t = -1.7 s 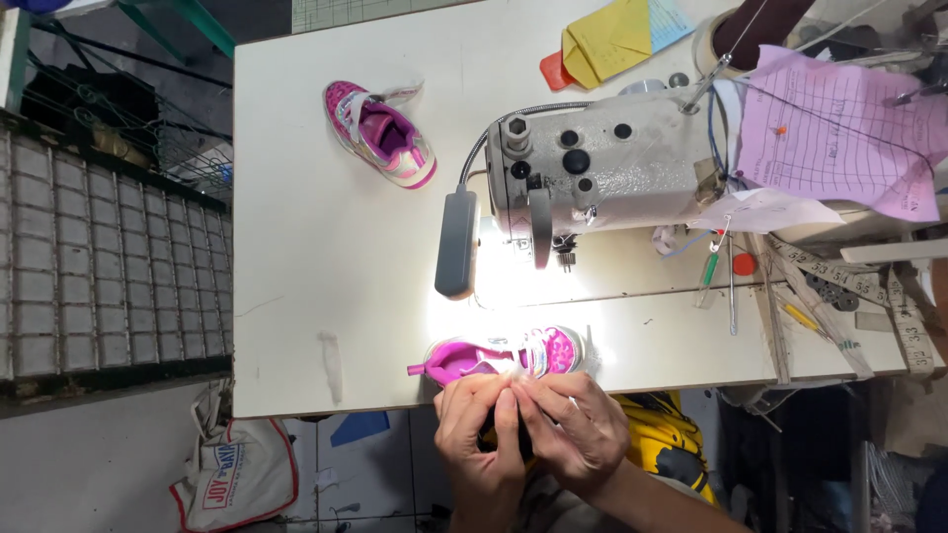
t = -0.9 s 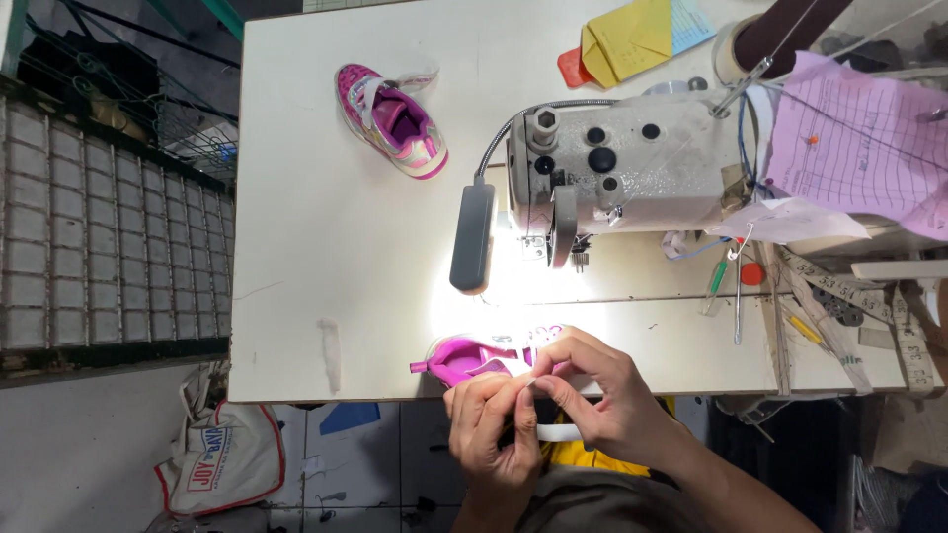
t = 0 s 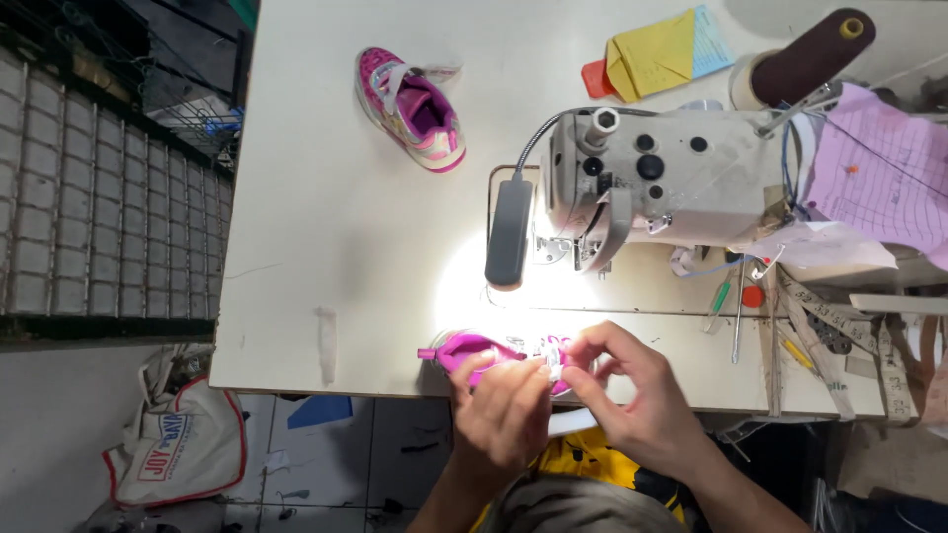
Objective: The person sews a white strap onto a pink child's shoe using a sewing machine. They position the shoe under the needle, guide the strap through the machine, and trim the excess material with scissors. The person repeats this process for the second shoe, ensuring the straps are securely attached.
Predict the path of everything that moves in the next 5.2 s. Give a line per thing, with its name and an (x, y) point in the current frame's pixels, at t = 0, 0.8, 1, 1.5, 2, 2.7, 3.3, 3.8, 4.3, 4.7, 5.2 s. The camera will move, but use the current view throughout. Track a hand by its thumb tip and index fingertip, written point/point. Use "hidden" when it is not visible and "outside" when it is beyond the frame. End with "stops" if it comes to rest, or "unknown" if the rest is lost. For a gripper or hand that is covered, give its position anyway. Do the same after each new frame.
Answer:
pink child's shoe: (501, 360) (521, 359) (519, 346) (421, 292) (451, 296) (445, 303) (441, 308) (439, 308) stops
red and blue thread snips: hidden hidden hidden hidden hidden hidden hidden hidden (671, 292) (735, 329) (550, 372)
white strap strip: (567, 420) (533, 388) (551, 426) (521, 336) (562, 352) (539, 330) (514, 337) (509, 339) (507, 340) (515, 353) (515, 365)
left hand: (542, 401)/(549, 375) (554, 413)/(552, 382) (514, 449)/(535, 345) (426, 349)/(406, 326) (577, 378)/(498, 342) (532, 341)/(508, 335) (513, 346)/(516, 343) (504, 349)/(509, 341) (518, 348)/(516, 351) (521, 359)/(517, 382) (522, 363)/(518, 369)
right hand: (569, 370)/(572, 375) (556, 383)/(565, 402) (553, 378)/(559, 393) (523, 349)/(525, 340) (549, 332)/(544, 330) (544, 336)/(545, 322) (727, 265)/(716, 250) (703, 236)/(682, 209) (665, 308)/(695, 301) (708, 330)/(728, 306) (552, 353)/(546, 388)

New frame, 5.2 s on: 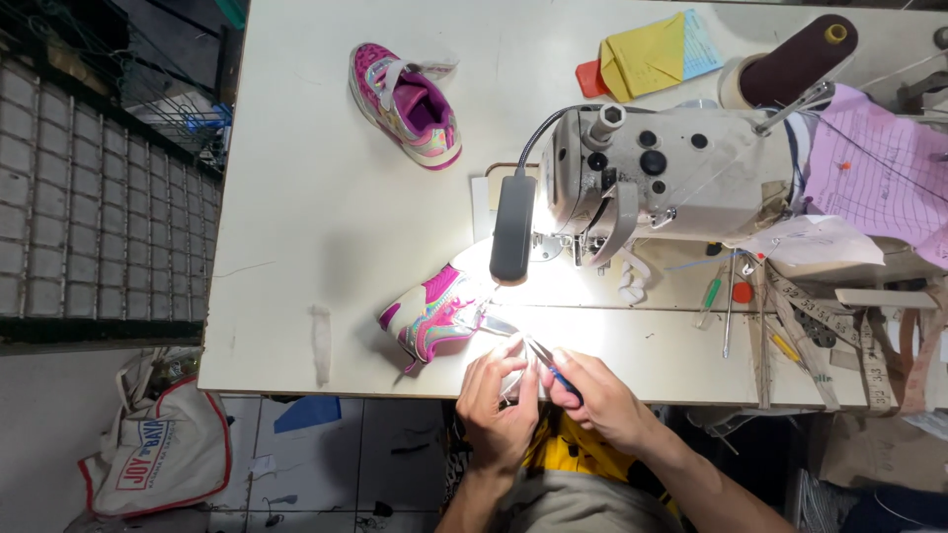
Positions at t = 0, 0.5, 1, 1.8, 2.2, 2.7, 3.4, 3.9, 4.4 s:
pink child's shoe: (440, 311) (438, 310) (440, 309) (445, 313) (451, 311) (451, 309) (465, 305) (439, 293) (427, 287)
red and blue thread snips: (554, 370) (548, 362) (544, 357) (548, 349) (566, 329) (561, 318) (584, 317) (621, 272) (665, 259)
white strap strip: (521, 363) (522, 364) (527, 366) (511, 368) (510, 341) (519, 346) (597, 315) (572, 319) (544, 324)
left hand: (528, 361)/(524, 367) (522, 366)/(522, 368) (522, 364)/(524, 368) (516, 363)/(502, 339) (488, 348)/(496, 348) (472, 354)/(485, 360) (545, 332)/(544, 315) (516, 327)/(518, 318) (496, 334)/(486, 326)
right hand: (556, 351)/(550, 387) (548, 345)/(543, 377) (543, 345)/(552, 377) (529, 348)/(536, 342) (541, 324)/(543, 316) (544, 318)/(541, 316) (555, 324)/(571, 337) (616, 283)/(621, 266) (499, 334)/(495, 316)

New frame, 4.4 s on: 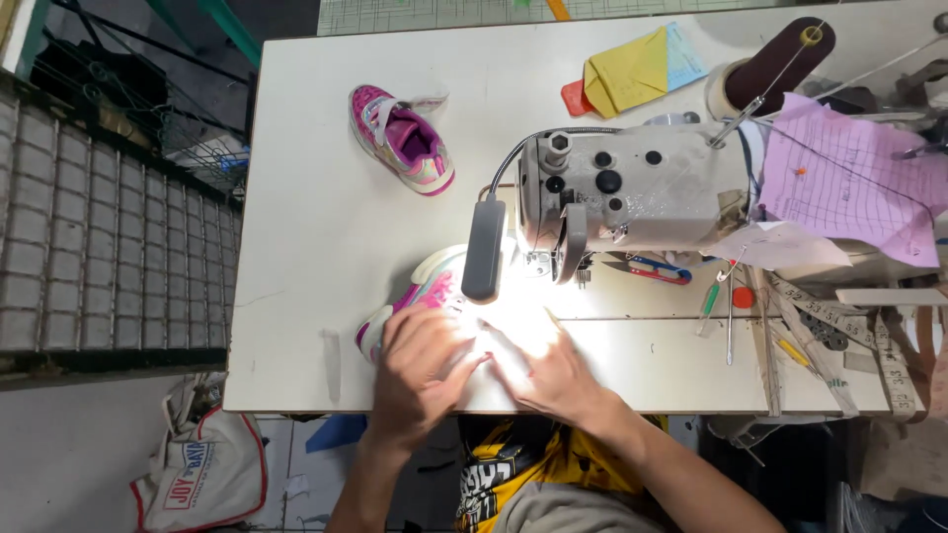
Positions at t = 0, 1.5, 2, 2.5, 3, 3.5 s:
pink child's shoe: (415, 306) (412, 313) (416, 325) (421, 319) (427, 322) (429, 329)
white strap strip: (496, 338) (425, 346) (530, 333) (696, 305) (693, 321) (693, 321)
left hand: (482, 348)/(471, 341) (422, 331)/(414, 317) (410, 319)/(425, 327) (433, 339)/(424, 323) (423, 308)/(406, 337) (425, 317)/(412, 346)
right hand: (486, 348)/(480, 331) (436, 376)/(441, 334) (527, 353)/(536, 353) (613, 351)/(625, 357) (573, 353)/(582, 338) (602, 353)/(593, 344)

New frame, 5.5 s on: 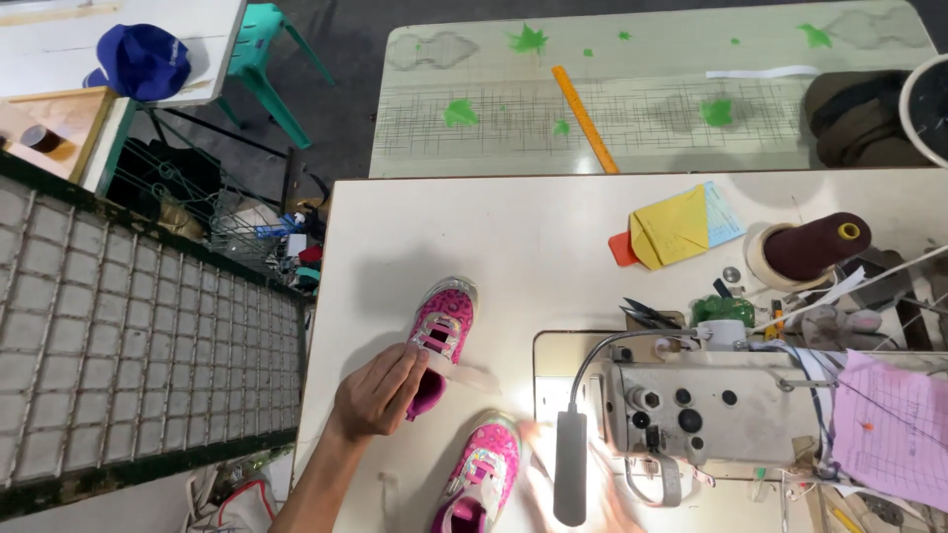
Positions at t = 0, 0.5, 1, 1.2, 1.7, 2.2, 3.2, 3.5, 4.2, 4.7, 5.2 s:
pink child's shoe: (483, 477) (483, 477) (470, 493) (470, 495) (470, 507) (473, 500) (476, 498) stops
left hand: (419, 369)/(424, 355) (410, 360)/(415, 349) outside/(418, 485) (437, 527)/(438, 512) (403, 480)/(422, 467) (407, 471)/(379, 422) (468, 485)/(468, 481) (468, 488)/(466, 486) (466, 487)/(464, 500) (446, 480)/(443, 486) (449, 490)/(407, 492)
right hand: (503, 504)/(510, 454) (477, 391)/(478, 371) (502, 490)/(501, 464) (483, 519)/(494, 477) (481, 519)/(471, 497) (477, 508)/(465, 483) (479, 509)/(488, 484) (478, 510)/(484, 486) (582, 488)/(581, 490) (661, 499)/(674, 486) (678, 500)/(680, 495)

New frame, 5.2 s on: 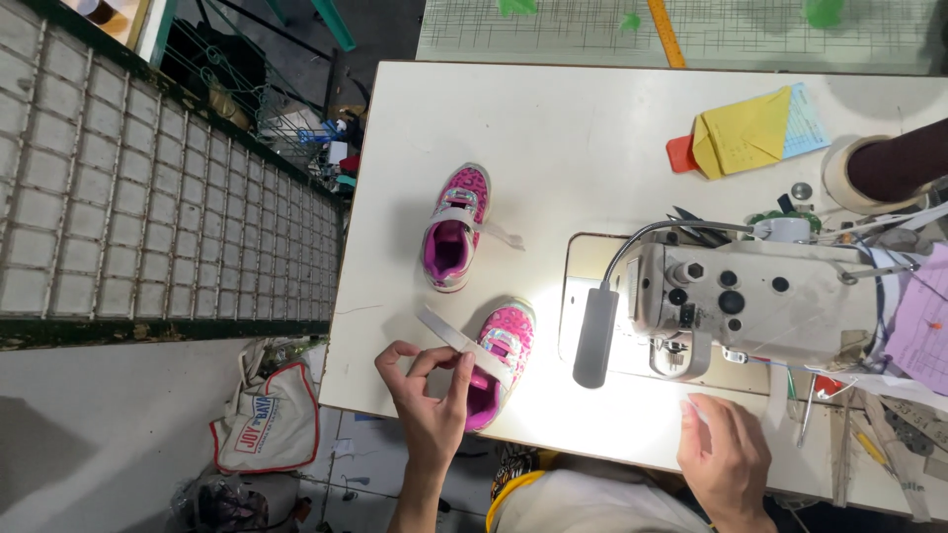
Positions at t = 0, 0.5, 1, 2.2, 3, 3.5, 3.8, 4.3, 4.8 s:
pink child's shoe: (496, 364) (493, 370) (507, 387) (476, 408) (520, 441) (521, 444) (520, 446) (521, 445) (526, 437)
white strap strip: (693, 415) (580, 403) (582, 394) (521, 368) (584, 426) (577, 511) (543, 469) (543, 464) (540, 404)
left hand: (467, 358)/(427, 354) (460, 369)/(457, 357) (524, 420)/(522, 420) (494, 394)/(492, 397) (524, 408)/(525, 395) (532, 403)/(524, 408) (529, 402)/(526, 407) (525, 404)/(527, 407) (523, 417)/(507, 400)
right hand: (690, 404)/(692, 400) (516, 410)/(529, 379) (557, 395)/(560, 399) (512, 389)/(511, 377) (590, 422)/(582, 444) (570, 497)/(568, 479) (538, 409)/(536, 413) (536, 407)/(535, 402) (548, 398)/(541, 402)

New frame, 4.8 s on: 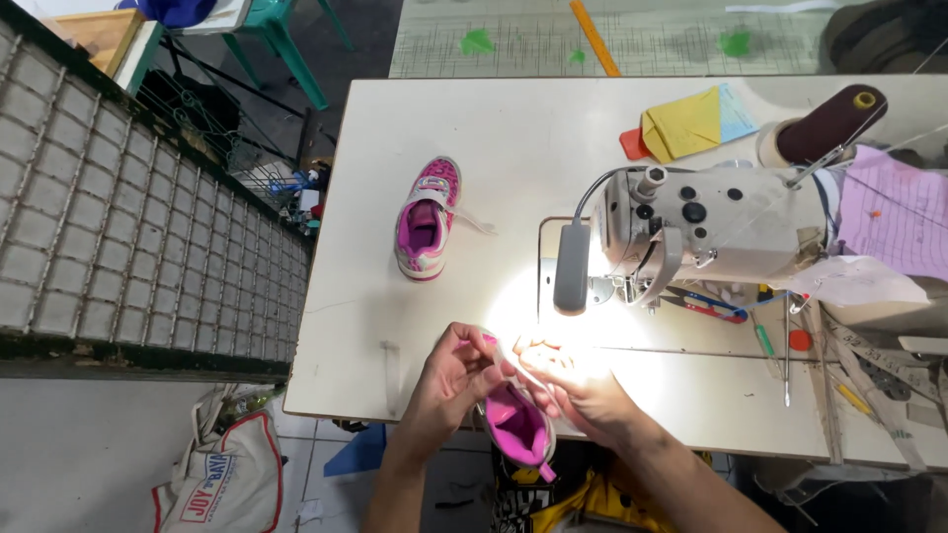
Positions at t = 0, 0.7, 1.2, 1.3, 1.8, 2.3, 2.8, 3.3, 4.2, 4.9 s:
pink child's shoe: (510, 407) (501, 399) (501, 396) (501, 395) (501, 398) (499, 394) (493, 392) stops
white strap strip: (521, 370) (503, 369) (499, 373) (498, 372) (499, 373) (511, 376) (499, 374) (502, 368) (492, 374) (492, 368)
left hand: (504, 374)/(487, 358) (480, 374)/(480, 372) (486, 380)/(485, 376) (487, 381)/(487, 378) (487, 383)/(487, 374) (499, 374)/(494, 370) (499, 370)/(495, 363) (492, 376)/(492, 362) (492, 372)/(483, 370) (490, 366)/(489, 356)
right hand: (530, 373)/(524, 378) (520, 370)/(516, 357) (508, 373)/(502, 365) (506, 372)/(500, 363) (506, 372)/(495, 366) (513, 368)/(497, 361) (525, 380)/(512, 365) (530, 352)/(531, 349) (515, 360)/(508, 361) (514, 360)/(503, 368)

